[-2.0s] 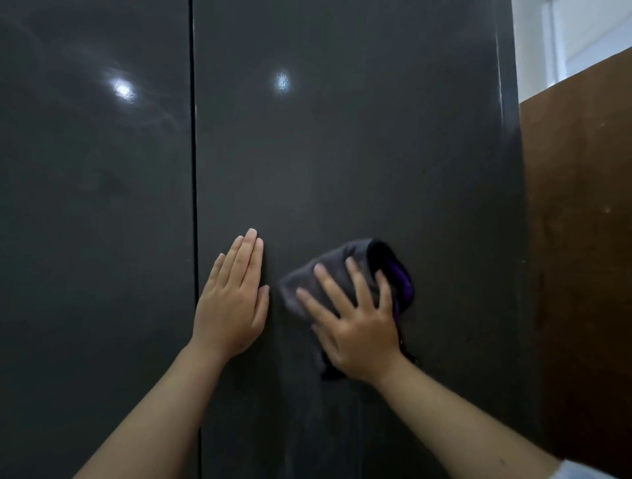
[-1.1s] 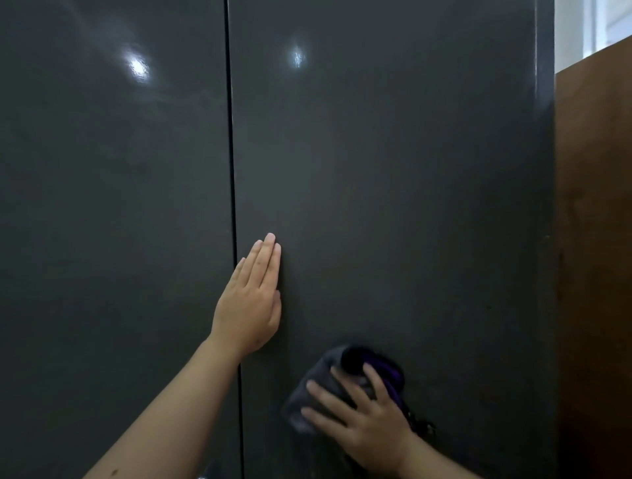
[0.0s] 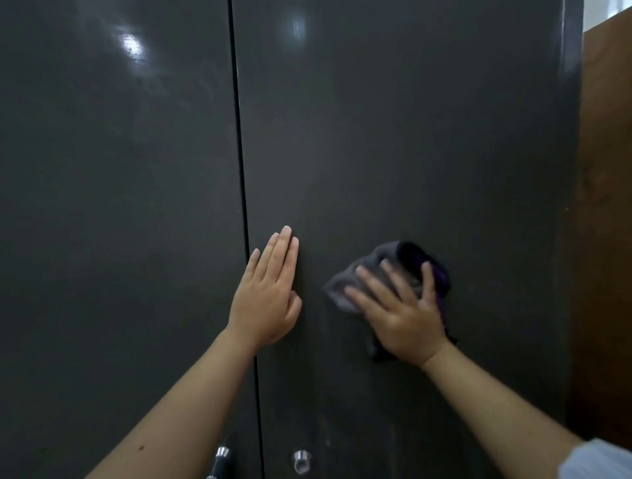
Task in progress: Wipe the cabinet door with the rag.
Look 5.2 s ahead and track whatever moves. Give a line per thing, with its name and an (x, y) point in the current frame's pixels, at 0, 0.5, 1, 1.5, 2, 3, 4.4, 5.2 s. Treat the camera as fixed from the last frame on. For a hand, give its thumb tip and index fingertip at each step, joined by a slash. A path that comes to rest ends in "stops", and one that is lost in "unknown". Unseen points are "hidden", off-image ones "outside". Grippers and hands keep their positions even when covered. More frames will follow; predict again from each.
gray and purple rag: (392, 291) (433, 371) (507, 283) (511, 278) (456, 333) (369, 387) (350, 450) outside
left hand: (289, 293)/(290, 241) (360, 298)/(356, 250) (416, 297)/(415, 248) (416, 298)/(413, 248) (381, 304)/(380, 256) (300, 399)/(297, 355) (285, 474)/(278, 438) outside/(279, 458)
right hand: (369, 298)/(353, 277) (414, 376)/(395, 355) (475, 292)/(475, 260) (481, 286)/(477, 252) (427, 347)/(412, 318) (339, 396)/(327, 372) (327, 460)/(314, 431) outside

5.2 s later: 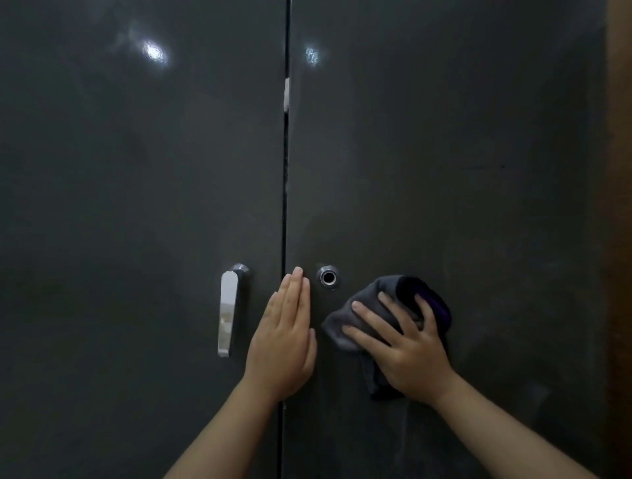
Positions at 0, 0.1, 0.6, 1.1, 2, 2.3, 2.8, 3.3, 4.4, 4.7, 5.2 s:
gray and purple rag: (390, 326) (393, 305) (391, 297) (364, 257) (499, 239) (492, 332) (548, 255) (567, 302) (560, 281) (502, 363) (545, 309)
left hand: (309, 328)/(300, 283) (312, 325)/(302, 281) (316, 324)/(305, 280) (320, 324)/(304, 277) (407, 318)/(399, 269) (422, 315)/(409, 267) (449, 308)/(441, 258) (449, 306)/(440, 257) (448, 306)/(441, 257) (445, 307)/(440, 263) (447, 307)/(443, 262)
right hand: (370, 335)/(348, 316) (371, 310)/(352, 288) (366, 303)/(350, 279) (332, 271)/(322, 256) (464, 239)/(462, 210) (466, 340)/(452, 312) (516, 251)/(512, 224) (535, 299)/(526, 268) (523, 279)/(525, 246) (467, 363)/(457, 336) (506, 304)/(515, 273)

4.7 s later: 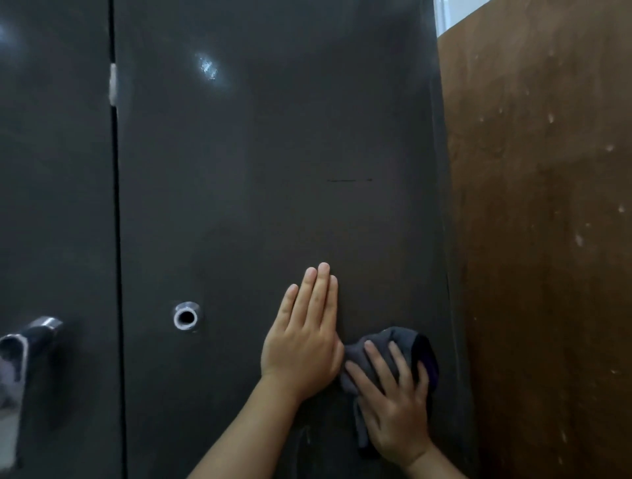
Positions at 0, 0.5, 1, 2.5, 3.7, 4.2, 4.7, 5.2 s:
gray and purple rag: (388, 378) (418, 317) (409, 292) (321, 395) outside (336, 391) (300, 467) outside
left hand: (330, 330)/(323, 282) (332, 330)/(326, 281) (329, 329)/(323, 278) outside/(160, 442) outside outside outside outside
right hand: (357, 386)/(347, 357) (387, 316)/(392, 283) (383, 291)/(382, 259) (290, 391)/(287, 353) outside (305, 383)/(310, 347) (272, 471)/(252, 441) outside

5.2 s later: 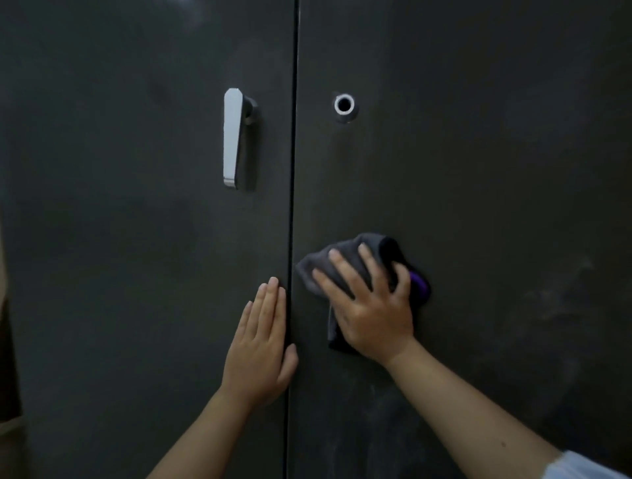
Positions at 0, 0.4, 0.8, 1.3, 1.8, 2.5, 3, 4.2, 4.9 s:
gray and purple rag: (365, 283) (354, 263) (333, 331) (325, 264) (315, 369) (349, 469) (427, 380) (526, 390) (556, 355)
left hand: (291, 342)/(279, 291) (272, 363)/(264, 312) (270, 361)/(262, 309) (259, 379)/(250, 325) (251, 401)/(245, 345) (284, 436)/(283, 375) (329, 421)/(321, 363) (438, 405)/(432, 348) (435, 404)/(432, 349)
right hand: (336, 289)/(320, 263) (327, 268)/(308, 241) (310, 340)/(290, 317) (292, 266)/(283, 240) (296, 373)/(275, 351) (328, 466)/(312, 446) (395, 370)/(398, 337) (493, 392)/(478, 358) (516, 355)/(513, 311)

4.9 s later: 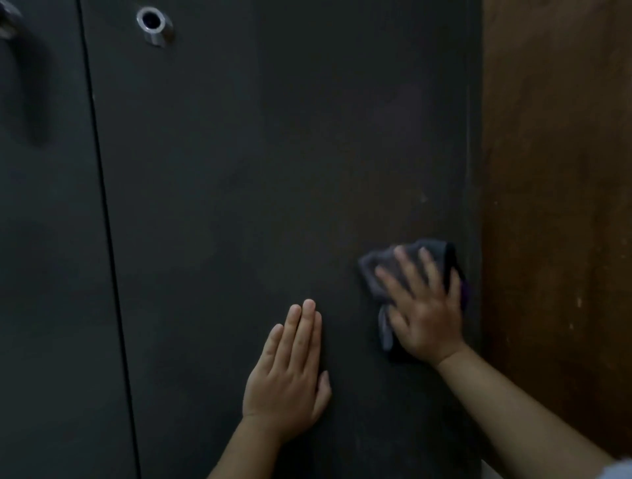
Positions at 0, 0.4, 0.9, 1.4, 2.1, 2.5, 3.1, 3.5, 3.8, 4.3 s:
gray and purple rag: (416, 289) (387, 272) (372, 223) (374, 223) (320, 223) (239, 377) (278, 400) (349, 293) (399, 318) (466, 230)
left hand: (320, 371)/(310, 312) (321, 372)/(309, 311) (267, 319)/(236, 258) (254, 327)/(228, 264) (186, 347)/(158, 285) (181, 399)/(164, 329) (197, 399)/(184, 331) (269, 386)/(264, 317) (344, 378)/(332, 314) (383, 356)/(368, 297)
right hand: (386, 299)/(378, 257) (352, 283)/(351, 239) (330, 224)/(337, 184) (336, 220)/(343, 185) (282, 214)/(295, 177) (205, 400)/(187, 375) (252, 423)/(232, 389) (327, 305)/(316, 263) (371, 323)/(373, 283) (441, 224)/(446, 188)

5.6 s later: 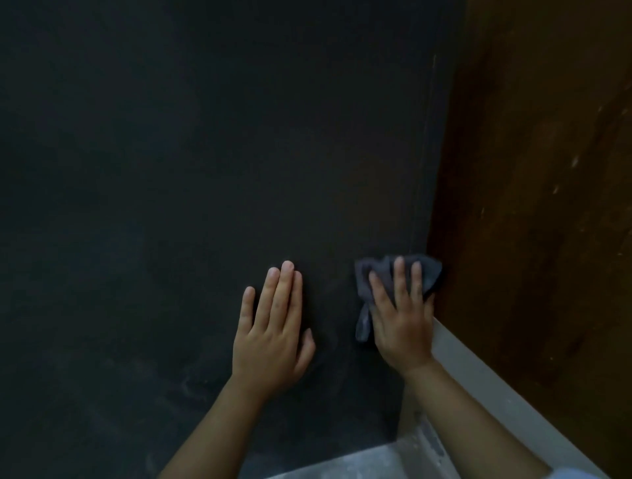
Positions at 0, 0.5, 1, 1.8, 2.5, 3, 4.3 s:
gray and purple rag: (394, 294) (335, 351) (318, 322) (258, 376) (217, 387) (163, 317) (143, 393)
left hand: (304, 324)/(293, 271) (281, 348)/(267, 296) (263, 354)/(245, 302) (186, 381)/(162, 322) (119, 408)/(90, 352) (93, 415)/(61, 363) (168, 388)/(119, 358)
right hand: (367, 297)/(376, 261) (313, 357)/(294, 343) (284, 335)/(278, 298) (230, 387)/(208, 374) (199, 398)/(167, 385) (124, 328)/(97, 295) (227, 372)/(213, 343)

